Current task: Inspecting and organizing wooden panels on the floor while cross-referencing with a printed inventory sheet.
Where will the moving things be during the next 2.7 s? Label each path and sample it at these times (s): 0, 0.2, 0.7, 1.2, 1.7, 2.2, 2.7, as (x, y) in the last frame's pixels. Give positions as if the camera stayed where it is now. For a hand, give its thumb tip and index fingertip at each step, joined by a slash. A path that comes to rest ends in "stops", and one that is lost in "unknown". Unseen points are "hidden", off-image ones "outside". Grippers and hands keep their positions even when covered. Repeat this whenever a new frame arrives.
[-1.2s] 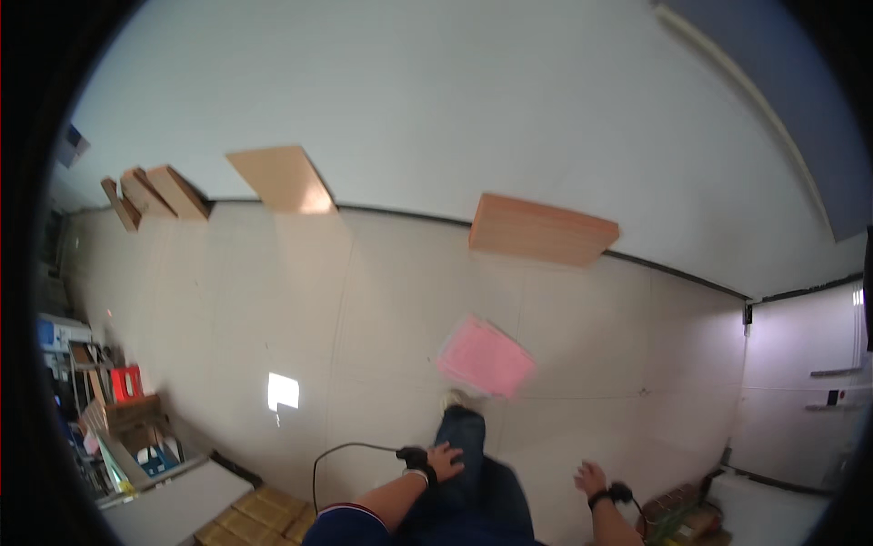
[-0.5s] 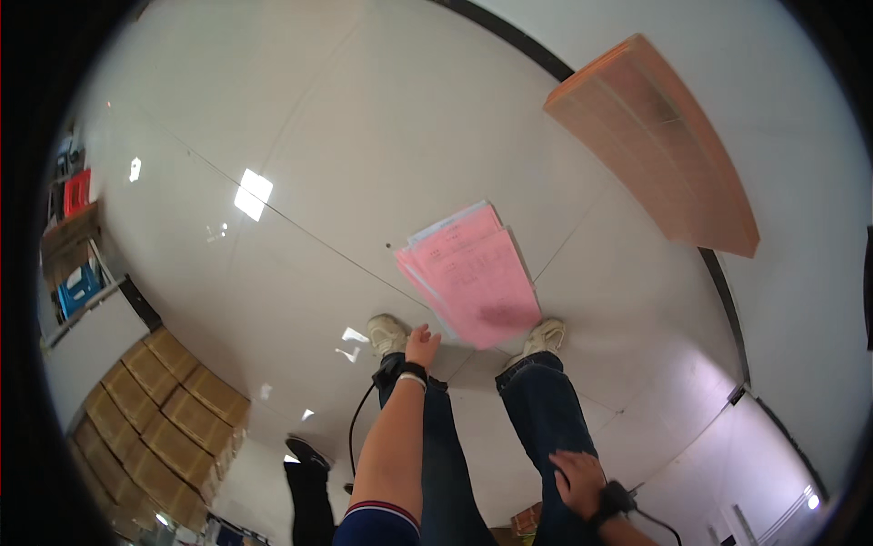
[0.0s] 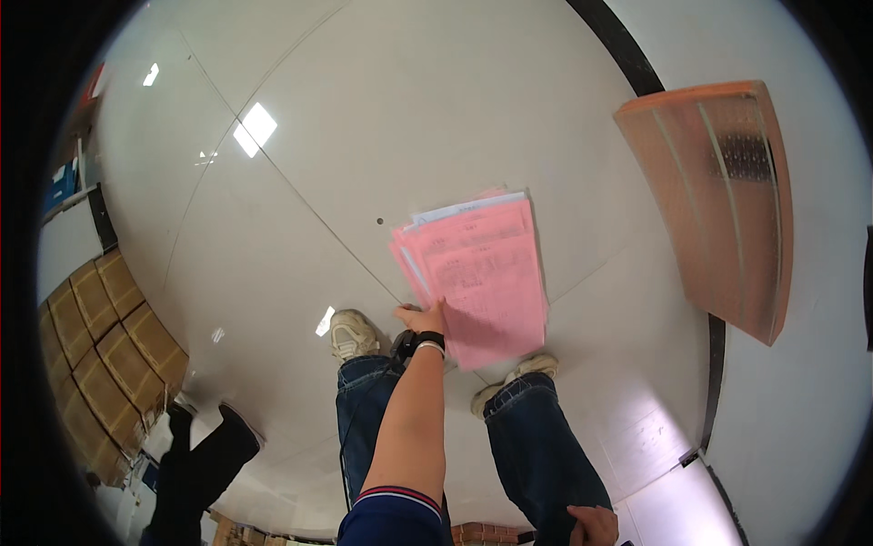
stack of pink paper sheets: (475, 280) (486, 281) (508, 296) (199, 543) hidden hidden hidden
left hand: (440, 300)/(405, 304) (452, 299)/(434, 303) (456, 314)/(452, 296) outside/(192, 537) unknown
right hand: (587, 522)/(578, 511) (584, 521)/(574, 510) (570, 512)/(560, 503) outside unknown

